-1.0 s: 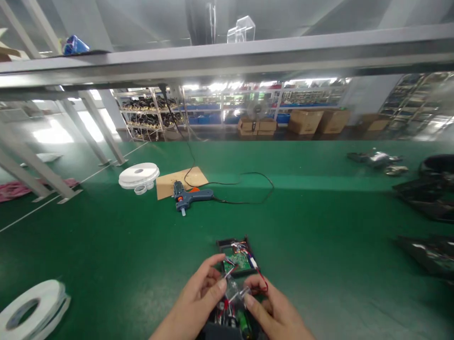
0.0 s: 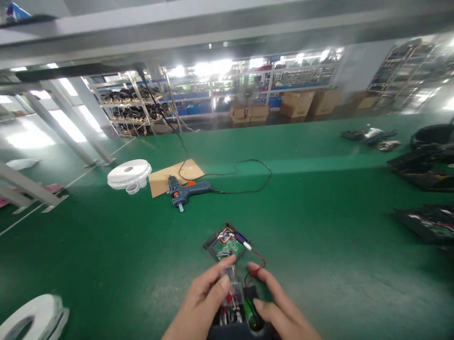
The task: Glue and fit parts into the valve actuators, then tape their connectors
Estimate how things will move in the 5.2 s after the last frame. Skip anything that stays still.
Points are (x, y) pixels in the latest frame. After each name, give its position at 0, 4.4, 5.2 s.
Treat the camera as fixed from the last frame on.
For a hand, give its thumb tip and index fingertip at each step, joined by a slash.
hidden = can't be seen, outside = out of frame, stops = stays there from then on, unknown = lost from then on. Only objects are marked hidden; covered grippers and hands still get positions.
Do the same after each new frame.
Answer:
blue hot glue gun: (186, 191) hidden (294, 207)
black valve actuator with wired circuit board: (236, 293) (222, 285) hidden
clear plastic cover: (231, 283) (221, 291) hidden
left hand: (229, 274)/(234, 259) (176, 288)/(218, 266) unknown

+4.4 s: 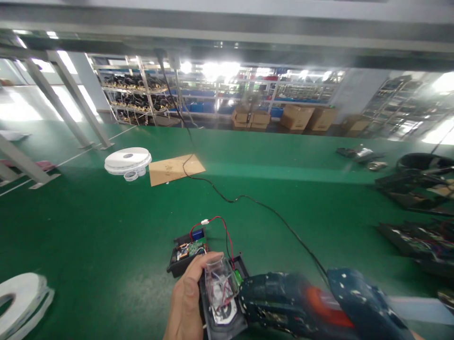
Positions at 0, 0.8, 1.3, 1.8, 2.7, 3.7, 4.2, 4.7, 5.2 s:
blue hot glue gun: hidden (297, 209) (175, 185) (181, 187) stops
black valve actuator with wired circuit board: (213, 281) hidden hidden (203, 274) (207, 296) (203, 285) (206, 283) (208, 284) (206, 288)
clear plastic cover: (221, 281) hidden hidden (219, 282) (221, 307) (220, 302) (222, 302) (223, 304) (222, 306)

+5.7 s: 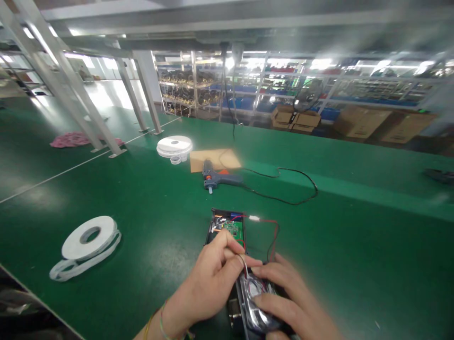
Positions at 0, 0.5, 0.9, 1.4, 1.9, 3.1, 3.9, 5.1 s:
black valve actuator with wired circuit board: (243, 279) (238, 275) (239, 274) (243, 291) (252, 300) outside outside outside
clear plastic cover: (260, 301) (258, 298) (253, 299) (254, 304) (261, 312) outside outside outside
left hand: (246, 253)/(240, 256) (244, 252)/(241, 257) (229, 252)/(238, 240) (240, 267)/(234, 246) (263, 296)/(236, 254) (322, 310)/(295, 278) (333, 311)/(291, 271) (333, 303)/(289, 266)
right hand: (266, 339)/(255, 304) (264, 335)/(257, 305) (263, 332)/(249, 301) (263, 323)/(251, 300) outside/(269, 294) outside outside outside

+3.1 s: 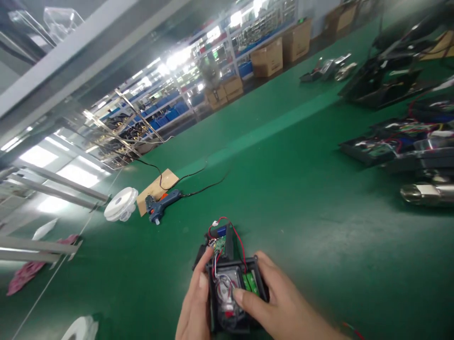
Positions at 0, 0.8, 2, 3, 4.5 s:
clear plastic cover: (228, 292) (229, 296) (229, 292) (230, 287) (230, 279)
left hand: (203, 269)/(211, 250) (210, 264)/(208, 247) (207, 258)/(205, 244) (212, 255)/(207, 240) (219, 277)/(227, 271)
right hand: (241, 289)/(239, 281) (238, 285)/(239, 286) (250, 311)/(241, 289) (247, 310)/(236, 284) (226, 263)/(229, 257)

